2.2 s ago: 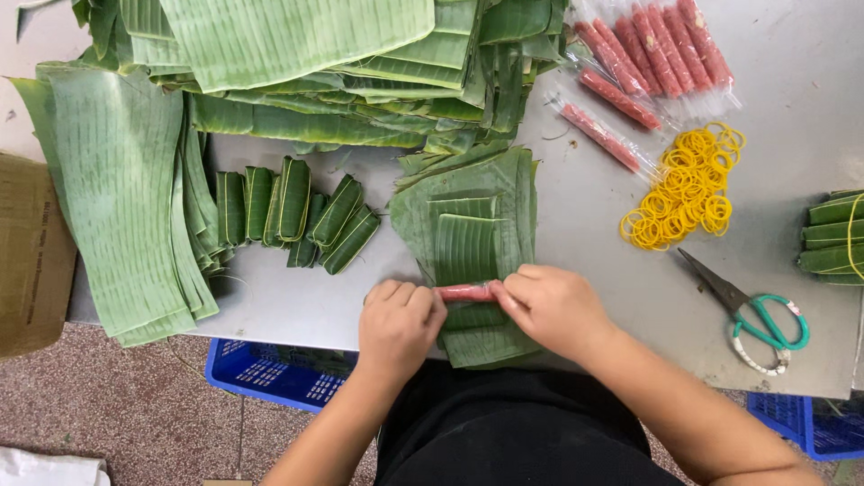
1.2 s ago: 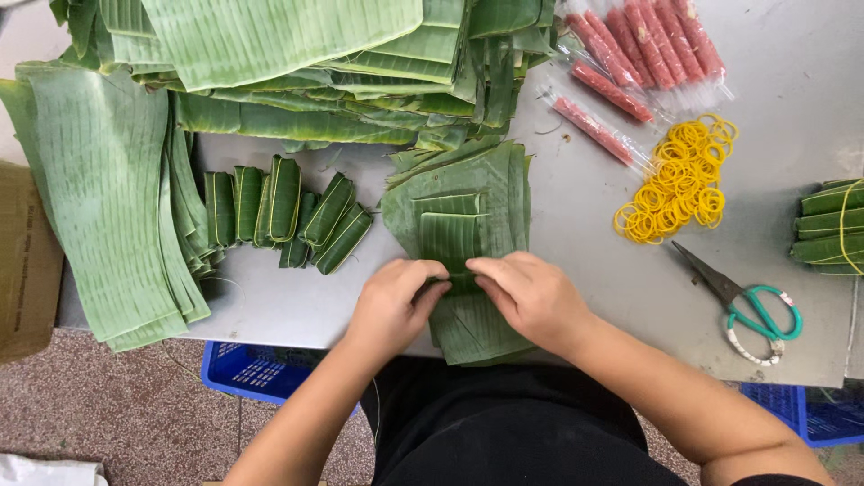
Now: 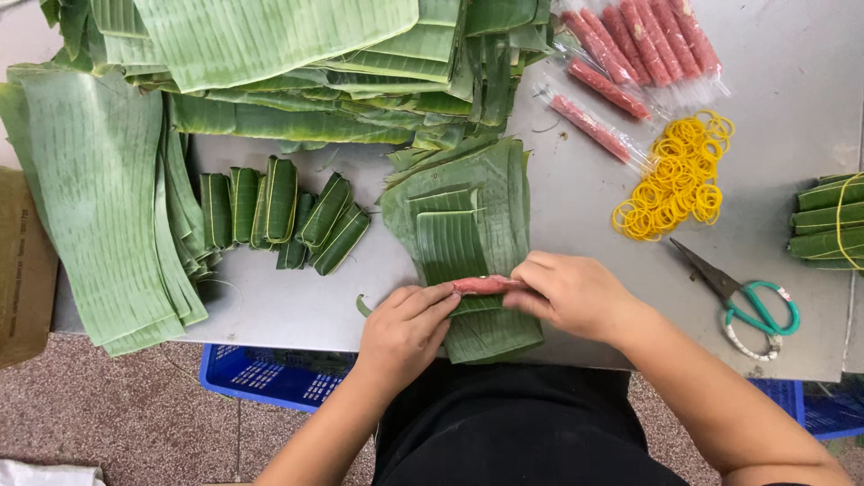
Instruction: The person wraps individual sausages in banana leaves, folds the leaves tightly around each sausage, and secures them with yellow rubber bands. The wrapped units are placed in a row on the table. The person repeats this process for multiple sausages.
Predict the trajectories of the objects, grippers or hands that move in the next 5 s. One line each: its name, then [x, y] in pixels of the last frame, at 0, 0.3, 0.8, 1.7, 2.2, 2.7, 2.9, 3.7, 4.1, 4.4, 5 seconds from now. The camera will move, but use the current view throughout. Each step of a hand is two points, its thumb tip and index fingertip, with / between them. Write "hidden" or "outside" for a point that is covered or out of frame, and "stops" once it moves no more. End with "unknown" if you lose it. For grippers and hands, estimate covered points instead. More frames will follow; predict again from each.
pink sausage in clear plastic: [475, 286] [474, 282] [466, 283] [474, 274] [475, 283] [470, 282] [462, 282] [463, 273] [468, 274] [465, 260] [454, 273]
left hand: [446, 320]/[454, 296] [447, 318]/[455, 294] [452, 319]/[457, 293] [459, 299]/[458, 265] [463, 304]/[466, 288] [458, 308]/[468, 283] [456, 310]/[461, 296] [460, 257]/[455, 244] [463, 288]/[464, 269] [442, 285]/[450, 264] [466, 310]/[466, 293]
right hand: [509, 298]/[525, 286] [512, 284]/[522, 288] [489, 318]/[484, 280] [499, 283]/[496, 248] [501, 281]/[493, 251] [496, 275]/[499, 269] [491, 269]/[498, 263] [481, 279]/[482, 262] [490, 286]/[486, 266] [504, 275]/[484, 253] [494, 277]/[481, 267]

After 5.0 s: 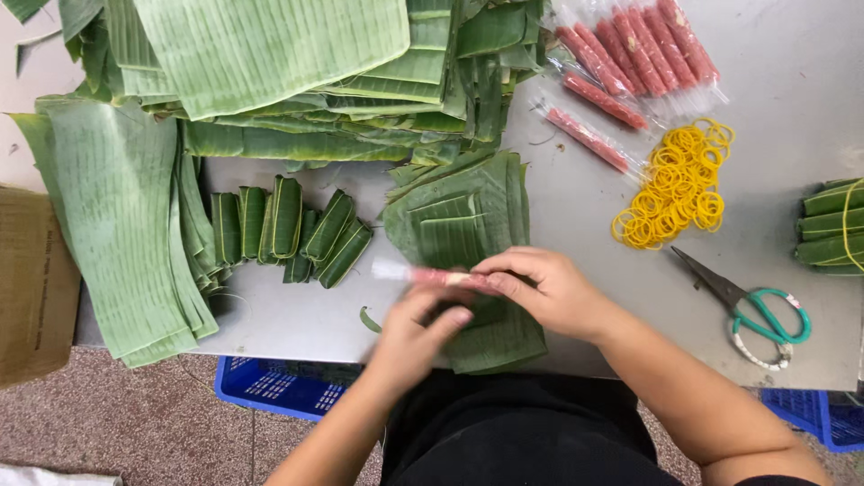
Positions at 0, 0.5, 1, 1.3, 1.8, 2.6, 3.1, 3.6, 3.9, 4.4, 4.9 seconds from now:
small dark banana leaf pieces: [452, 250] [452, 250] [449, 249] [455, 245] [452, 236] [451, 231] [478, 264] hidden hidden hidden hidden
large banana leaf sheet: [477, 251] [477, 251] [477, 251] [477, 251] [477, 251] [459, 263] [462, 247] [450, 241] [451, 225] [449, 209] [448, 263]
left hand: [467, 316]/[467, 299] [423, 298]/[430, 293] [454, 310]/[447, 293] [452, 295]/[448, 271] [449, 273]/[441, 256] [466, 353]/[485, 322] [466, 280]/[458, 260] [466, 288]/[464, 264] [459, 257]/[456, 238] [453, 234]/[448, 200] [458, 276]/[434, 231]
right hand: [494, 283]/[481, 273] [502, 291]/[498, 296] [478, 303]/[480, 275] [479, 296]/[468, 273] [481, 274]/[469, 257] [477, 255]/[464, 226] [495, 283]/[497, 251] [483, 286]/[476, 258] [479, 270]/[473, 248] [479, 236]/[462, 208] [489, 270]/[479, 226]

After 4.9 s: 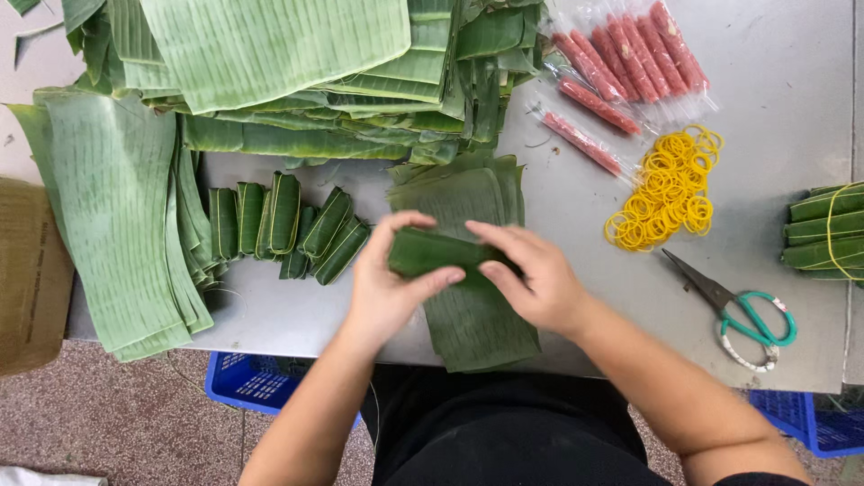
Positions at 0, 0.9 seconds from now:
large banana leaf sheet: [451, 255] [481, 312]
left hand: [456, 275]/[433, 229] [473, 374]/[464, 247]
right hand: [486, 269]/[477, 225] [501, 359]/[483, 278]

